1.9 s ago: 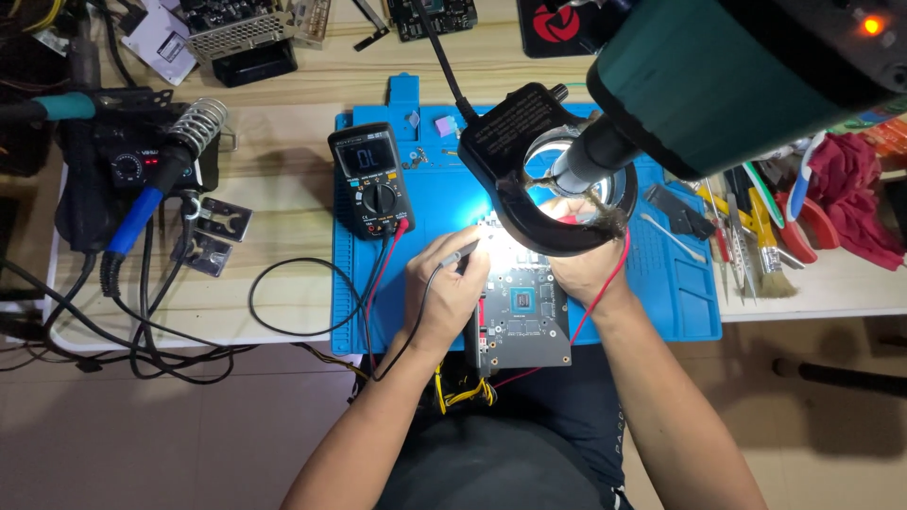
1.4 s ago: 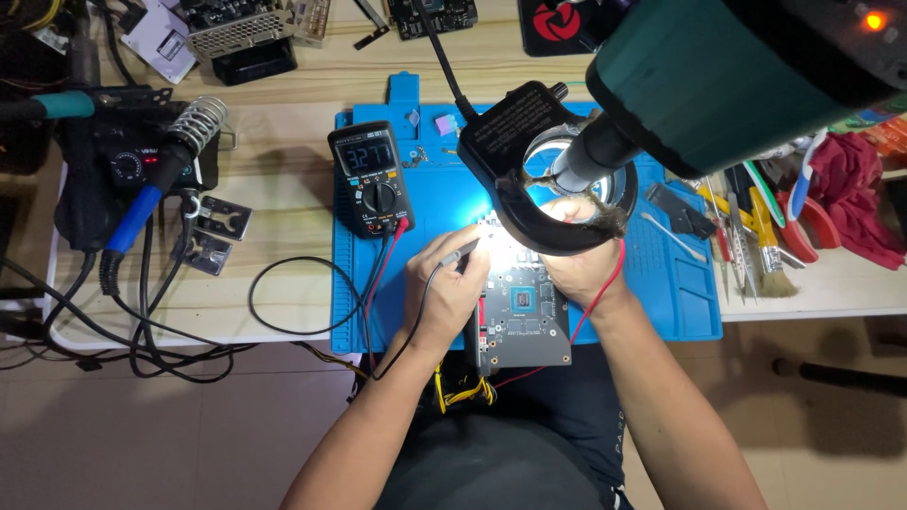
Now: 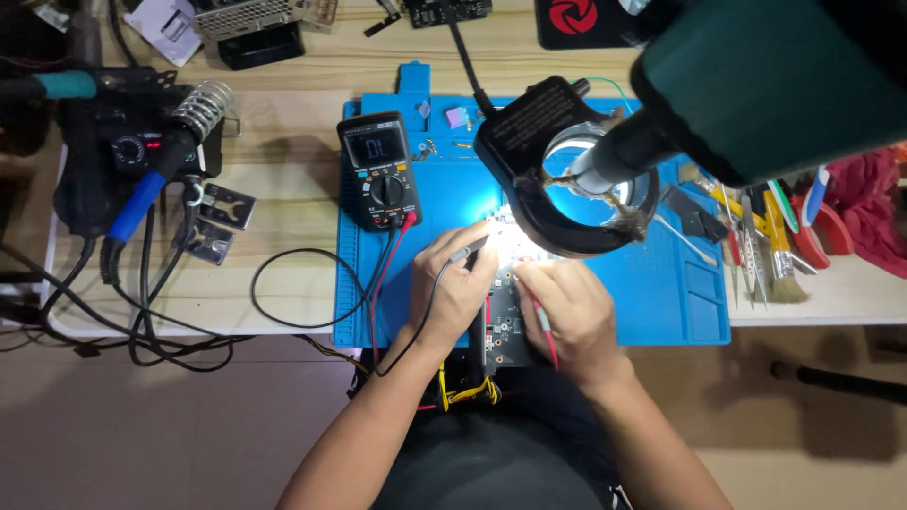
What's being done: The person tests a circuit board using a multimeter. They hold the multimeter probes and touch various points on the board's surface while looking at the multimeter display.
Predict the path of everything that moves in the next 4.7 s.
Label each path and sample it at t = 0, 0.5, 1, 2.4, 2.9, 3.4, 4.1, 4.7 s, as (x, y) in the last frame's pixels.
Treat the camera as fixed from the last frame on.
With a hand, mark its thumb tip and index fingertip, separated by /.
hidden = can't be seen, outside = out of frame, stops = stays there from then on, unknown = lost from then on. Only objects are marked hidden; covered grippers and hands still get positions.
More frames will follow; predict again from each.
red multimeter probe: (540, 315) (516, 306) (512, 303) (630, 239) (613, 249) (611, 249) stops
right hand: (517, 279)/(511, 267) (508, 277)/(505, 252) (505, 274)/(506, 249) (588, 226)/(580, 222) (564, 232)/(568, 221) (565, 229)/(570, 219) (562, 229)/(569, 217) (557, 227)/(567, 217)

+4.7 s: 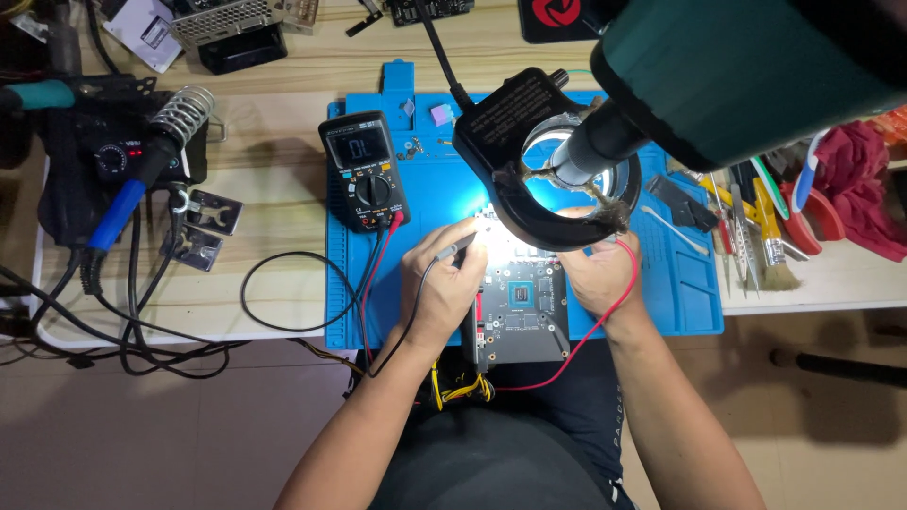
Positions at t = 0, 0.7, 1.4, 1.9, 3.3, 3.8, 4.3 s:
right hand: (550, 222)/(560, 211) (561, 232)/(564, 225) (559, 234)/(563, 229) (550, 233)/(558, 232) (557, 228)/(558, 220) (557, 233)/(560, 232) (558, 234)/(559, 231)

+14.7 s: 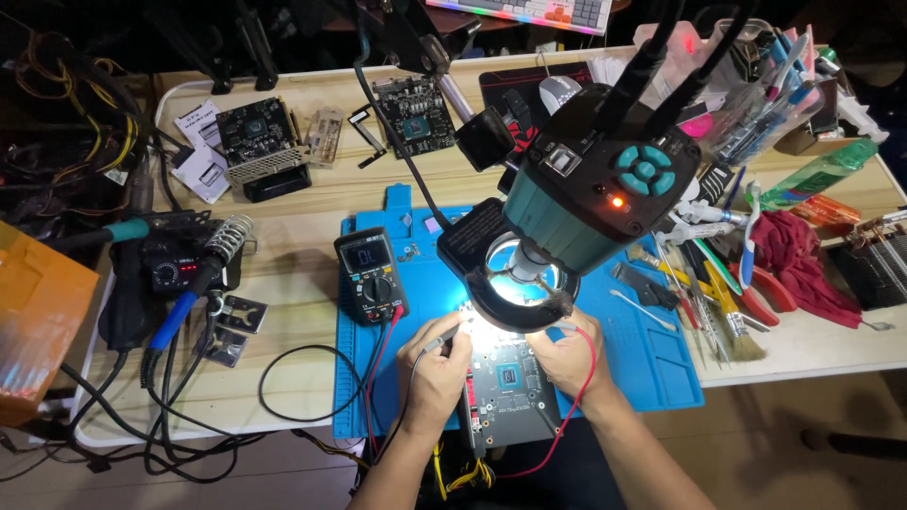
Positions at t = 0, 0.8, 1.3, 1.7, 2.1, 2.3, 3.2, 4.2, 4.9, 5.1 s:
red multimeter probe: (561, 327) (562, 326) (562, 328) (564, 329) (563, 328) (564, 328) (562, 328) (711, 296) (607, 289) (607, 290)
right hand: (531, 320)/(538, 333) (527, 317)/(529, 323) (530, 317)/(535, 332) (530, 321)/(539, 332) (520, 315)/(529, 321) (518, 316)/(531, 321) (530, 324)/(533, 321) (617, 338)/(665, 299) (540, 276)/(585, 235) (547, 275)/(586, 240)

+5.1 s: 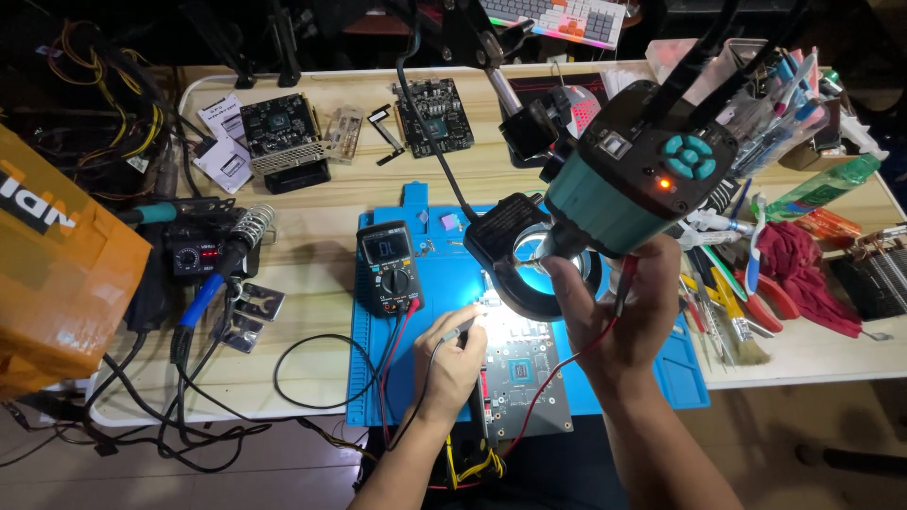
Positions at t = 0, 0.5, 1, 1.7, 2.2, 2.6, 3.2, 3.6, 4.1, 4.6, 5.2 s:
red multimeter probe: (626, 279) (625, 279) (624, 279) (625, 279) (624, 279) (699, 259) (578, 319) (578, 321) (577, 321) (579, 314) (581, 314)
right hand: (568, 264)/(608, 232) (562, 264)/(606, 230) (566, 269)/(613, 232) (562, 270)/(614, 232) (565, 271)/(612, 228) (633, 310)/(663, 259) (562, 320)/(565, 317) (565, 319)/(576, 331) (571, 319)/(584, 336) (571, 315)/(579, 329) (572, 311)/(567, 320)

